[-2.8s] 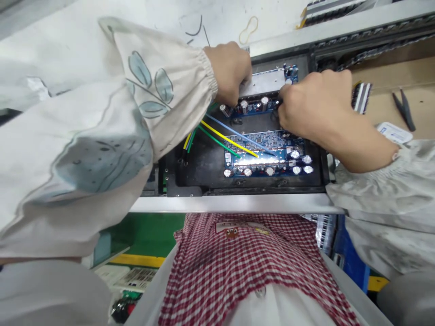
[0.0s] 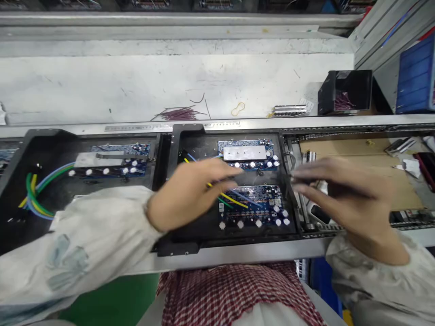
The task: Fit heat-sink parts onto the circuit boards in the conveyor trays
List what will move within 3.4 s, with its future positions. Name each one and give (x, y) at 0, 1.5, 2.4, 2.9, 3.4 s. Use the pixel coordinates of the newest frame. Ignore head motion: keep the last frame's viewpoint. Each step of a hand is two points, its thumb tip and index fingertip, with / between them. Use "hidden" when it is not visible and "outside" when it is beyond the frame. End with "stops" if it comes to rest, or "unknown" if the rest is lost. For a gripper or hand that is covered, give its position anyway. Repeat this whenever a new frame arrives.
black tweezers: (304, 180) (277, 163) (276, 162) (285, 162) (282, 157)
left hand: (236, 184)/(242, 178) (212, 156)/(232, 159) (224, 164)/(224, 168) (227, 165)/(222, 172) (227, 165)/(222, 172)
right hand: (283, 190)/(281, 182) (265, 163)/(263, 163) (263, 161)/(261, 163) (272, 162)/(270, 164) (265, 160)/(266, 160)

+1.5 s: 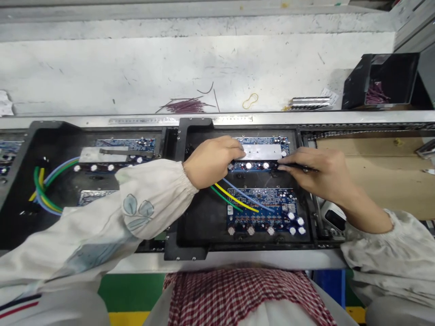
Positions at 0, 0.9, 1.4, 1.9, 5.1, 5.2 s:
black tweezers: (296, 166) (294, 164) (306, 165) (302, 159) (363, 178) (363, 178)
left hand: (223, 155)/(244, 158) (236, 164)/(234, 167) (239, 166)/(233, 173) (239, 165)/(232, 172) unknown
right hand: (283, 166)/(280, 166) (281, 164)/(278, 165) (292, 165)/(289, 167) (284, 162)/(284, 163) (295, 249)/(298, 249) (294, 252)/(298, 251)

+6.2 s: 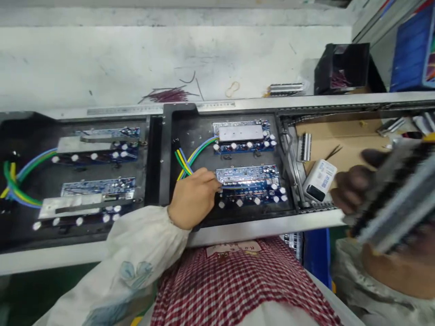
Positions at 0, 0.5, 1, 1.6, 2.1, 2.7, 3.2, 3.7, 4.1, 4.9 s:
aluminium heat-sink bar with transistors: (398, 195) (240, 187) (236, 184) (237, 184) (238, 183) (247, 185) stops
left hand: (215, 185)/(219, 189) (205, 184)/(212, 185) (206, 178)/(211, 184) (211, 175)/(211, 187) (208, 177)/(212, 186) (212, 190)/(230, 182) stops
right hand: (406, 180)/(336, 152) (237, 195)/(232, 178) (237, 184)/(231, 182) (240, 180)/(230, 182) (240, 181)/(232, 184) (276, 189)/(263, 168) (272, 192)/(261, 182) (273, 193)/(266, 187) (261, 192)/(254, 176) (264, 190)/(256, 176)

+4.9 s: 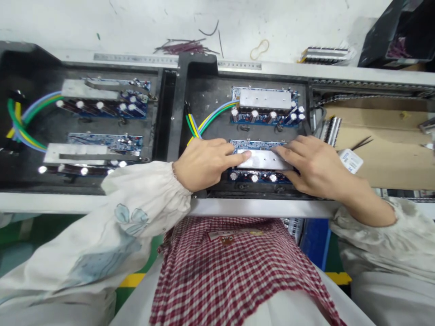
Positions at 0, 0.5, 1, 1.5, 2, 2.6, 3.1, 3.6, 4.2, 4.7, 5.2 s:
left hand: (224, 159)/(244, 156) (224, 158)/(244, 157) (226, 157)/(244, 157) (225, 157)/(244, 158) (223, 158)/(247, 155) (226, 155)/(247, 155) (235, 154)/(247, 157) (236, 155)/(248, 157) (232, 158)/(251, 156) (241, 159)/(251, 155) (241, 161)/(250, 155)
right hand: (283, 166)/(275, 150) (279, 167)/(272, 150) (274, 165)/(261, 149) (274, 166)/(259, 148) (295, 147)/(287, 152) (299, 150)/(285, 143) (269, 166)/(254, 147) (271, 165)/(254, 147) (274, 164)/(257, 147) stops

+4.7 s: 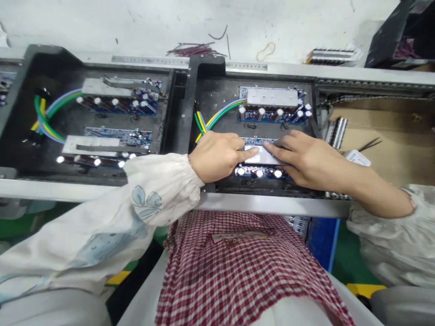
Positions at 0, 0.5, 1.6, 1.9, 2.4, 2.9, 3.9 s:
right hand: (281, 161)/(264, 144) (280, 161)/(264, 145) (281, 162)/(263, 146) (282, 163)/(263, 147) (280, 162)/(263, 145) (290, 161)/(272, 142) (296, 167)/(283, 150)

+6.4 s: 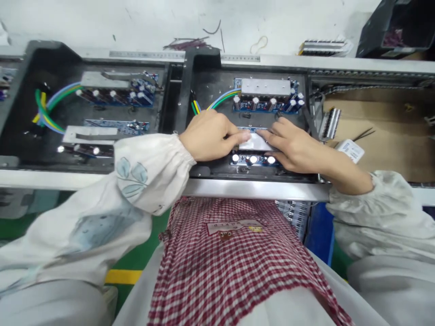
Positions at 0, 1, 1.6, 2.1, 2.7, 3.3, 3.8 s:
aluminium heat-sink bar with transistors: (262, 142) (261, 142) (261, 143) (247, 142) stops
dark metal clamp strip: hidden hidden hidden hidden (342, 112) (300, 110) (261, 136)
right hand: (268, 150)/(256, 132) (271, 149)/(258, 132) (272, 147)/(259, 130) (269, 149)/(255, 130) (336, 105)/(320, 103) (297, 112)/(289, 111) (259, 151)/(245, 136)

